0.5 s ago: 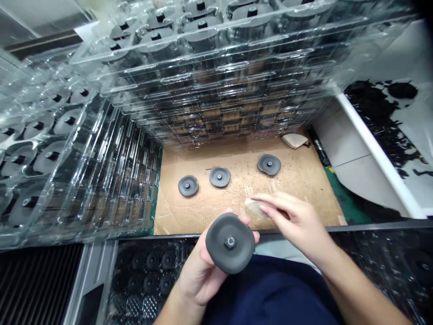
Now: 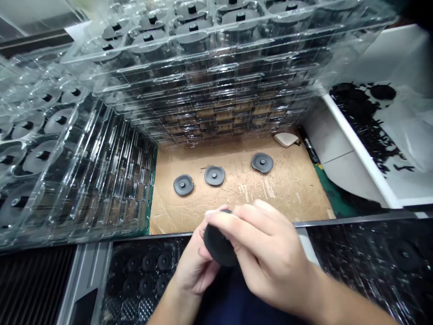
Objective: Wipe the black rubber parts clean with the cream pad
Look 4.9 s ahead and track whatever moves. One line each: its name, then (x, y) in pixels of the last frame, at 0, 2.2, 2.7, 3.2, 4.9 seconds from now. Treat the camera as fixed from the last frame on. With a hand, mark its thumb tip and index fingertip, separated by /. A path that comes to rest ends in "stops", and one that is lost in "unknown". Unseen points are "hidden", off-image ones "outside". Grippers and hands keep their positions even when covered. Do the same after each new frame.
cream wedge-shaped pad: (211, 214) (239, 220) (235, 224) (204, 233) (230, 231)
black oval rubber part: (222, 241) (234, 260) (236, 255) (228, 251) (239, 262)
left hand: (221, 244)/(222, 218) (226, 255)/(245, 229) (226, 262)/(233, 228) (219, 254)/(228, 216) (242, 243)/(254, 235)
right hand: (239, 239)/(214, 227) (246, 213)/(236, 213) (243, 236)/(218, 241) (237, 230)/(211, 235) (239, 228)/(221, 236)

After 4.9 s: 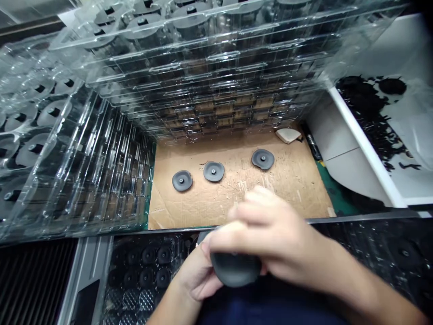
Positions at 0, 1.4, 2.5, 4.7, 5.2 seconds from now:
cream wedge-shaped pad: (227, 229) (246, 191) stops
black oval rubber part: (235, 260) (241, 280) (265, 279) hidden hidden
left hand: (239, 241)/(252, 233) (260, 309)/(203, 232) outside/(237, 217) unknown
right hand: (236, 226)/(217, 234) (258, 286)/(247, 278) (274, 291)/(277, 293) (238, 181)/(228, 184) outside

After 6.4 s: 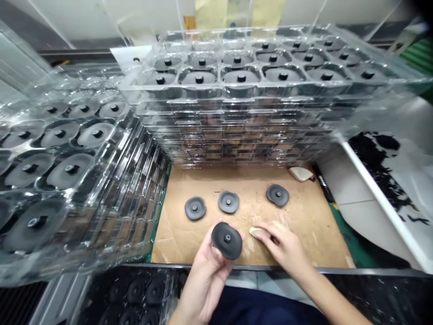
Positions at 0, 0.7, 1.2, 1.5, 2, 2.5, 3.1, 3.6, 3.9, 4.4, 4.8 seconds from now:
cream wedge-shaped pad: (258, 232) (266, 250) (260, 237) (258, 232) (257, 232) (250, 269) (242, 272) (279, 263) (276, 260) (256, 254) (262, 283)
black oval rubber part: (227, 240) (251, 240) (260, 270) (251, 242) (234, 234) (239, 246) (252, 256) (266, 258) (258, 257) (247, 245) (249, 256)
left hand: (222, 247)/(222, 222) (252, 252)/(250, 221) (255, 262)/(258, 232) (236, 249)/(249, 225) (225, 233)/(229, 219) (245, 249)/(234, 220) (251, 277)/(241, 230) (264, 280)/(248, 230) (252, 268)/(238, 228) (238, 247)/(235, 219) (257, 264)/(242, 227)
right hand: (259, 230)/(253, 228) (269, 249)/(253, 241) (260, 246)/(243, 254) (264, 227)/(255, 222) (255, 236)/(248, 226) (248, 258)/(231, 258) (261, 272)/(242, 268) (293, 279)/(273, 270) (285, 272)/(264, 267) (261, 245)/(253, 244) (261, 269)/(242, 270)

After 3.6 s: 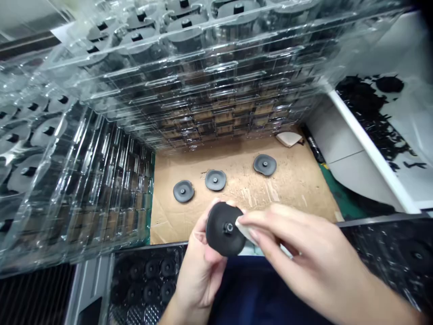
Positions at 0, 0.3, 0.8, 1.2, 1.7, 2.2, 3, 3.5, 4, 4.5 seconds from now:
cream wedge-shaped pad: (246, 230) (243, 229) (241, 226) (228, 252) (231, 212) (233, 203) (213, 243) (241, 218) (216, 305) (269, 236)
black oval rubber part: (227, 228) (220, 229) (215, 219) (220, 228) (229, 236) (226, 240) (221, 241) (219, 242) (246, 324) (225, 260)
left hand: (223, 248)/(216, 205) (213, 240)/(209, 205) (204, 222)/(210, 197) (226, 235)/(218, 204) (228, 237)/(226, 208) (202, 239)/(228, 216) (210, 246)/(220, 215) (208, 257)/(212, 212) (230, 260)/(264, 262) (214, 279)/(227, 228)
right hand: (255, 243)/(235, 238) (246, 238)/(226, 237) (244, 217)/(237, 217) (222, 239)/(204, 243) (249, 232)/(229, 230) (245, 209)/(226, 210) (243, 237)/(215, 239) (244, 219)/(234, 215) (232, 310)/(217, 310) (265, 236)/(254, 225)

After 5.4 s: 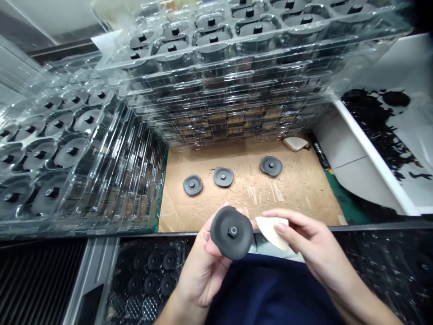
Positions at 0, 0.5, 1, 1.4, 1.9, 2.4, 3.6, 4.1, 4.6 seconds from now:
cream wedge-shaped pad: (273, 231) (223, 223) (237, 208) (267, 211) (228, 205) (284, 208) (240, 241) (256, 209) (232, 233)
black oval rubber part: (231, 232) (228, 241) (239, 240) (236, 236) (236, 240) (235, 227) hidden (249, 242) (249, 255)
left hand: (221, 241)/(234, 209) (236, 241)/(233, 209) (224, 245)/(242, 214) (221, 238)/(239, 211) (235, 243)/(239, 208) (238, 243)/(227, 200) unknown
right hand: (274, 224)/(263, 217) (238, 237)/(218, 229) (255, 210)/(235, 214) (270, 209)/(262, 205) (252, 231)/(231, 219) (286, 202)/(278, 194) (251, 249)/(233, 261) (263, 208)/(252, 205) (253, 221)/(225, 232)

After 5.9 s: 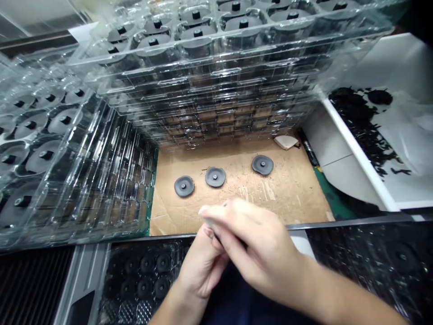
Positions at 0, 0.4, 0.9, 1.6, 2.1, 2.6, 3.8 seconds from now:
cream wedge-shaped pad: (206, 214) (251, 230) (237, 199) (240, 202) stops
black oval rubber part: (218, 239) (233, 230) (229, 230) (244, 251) (175, 230) outside hidden
black oval rubber part: hidden hidden hidden outside outside outside (277, 258)
left hand: (232, 232)/(228, 204) (238, 236)/(234, 206) (211, 229)/(233, 209) (252, 277)/(219, 213) (157, 248)/(170, 241) outside (268, 301)/(277, 286)
right hand: (227, 231)/(207, 226) (258, 225)/(241, 226) (247, 202)/(237, 194) (270, 252)/(257, 238) (259, 214)/(266, 234) (282, 157)/(274, 152) (273, 307)/(242, 259)

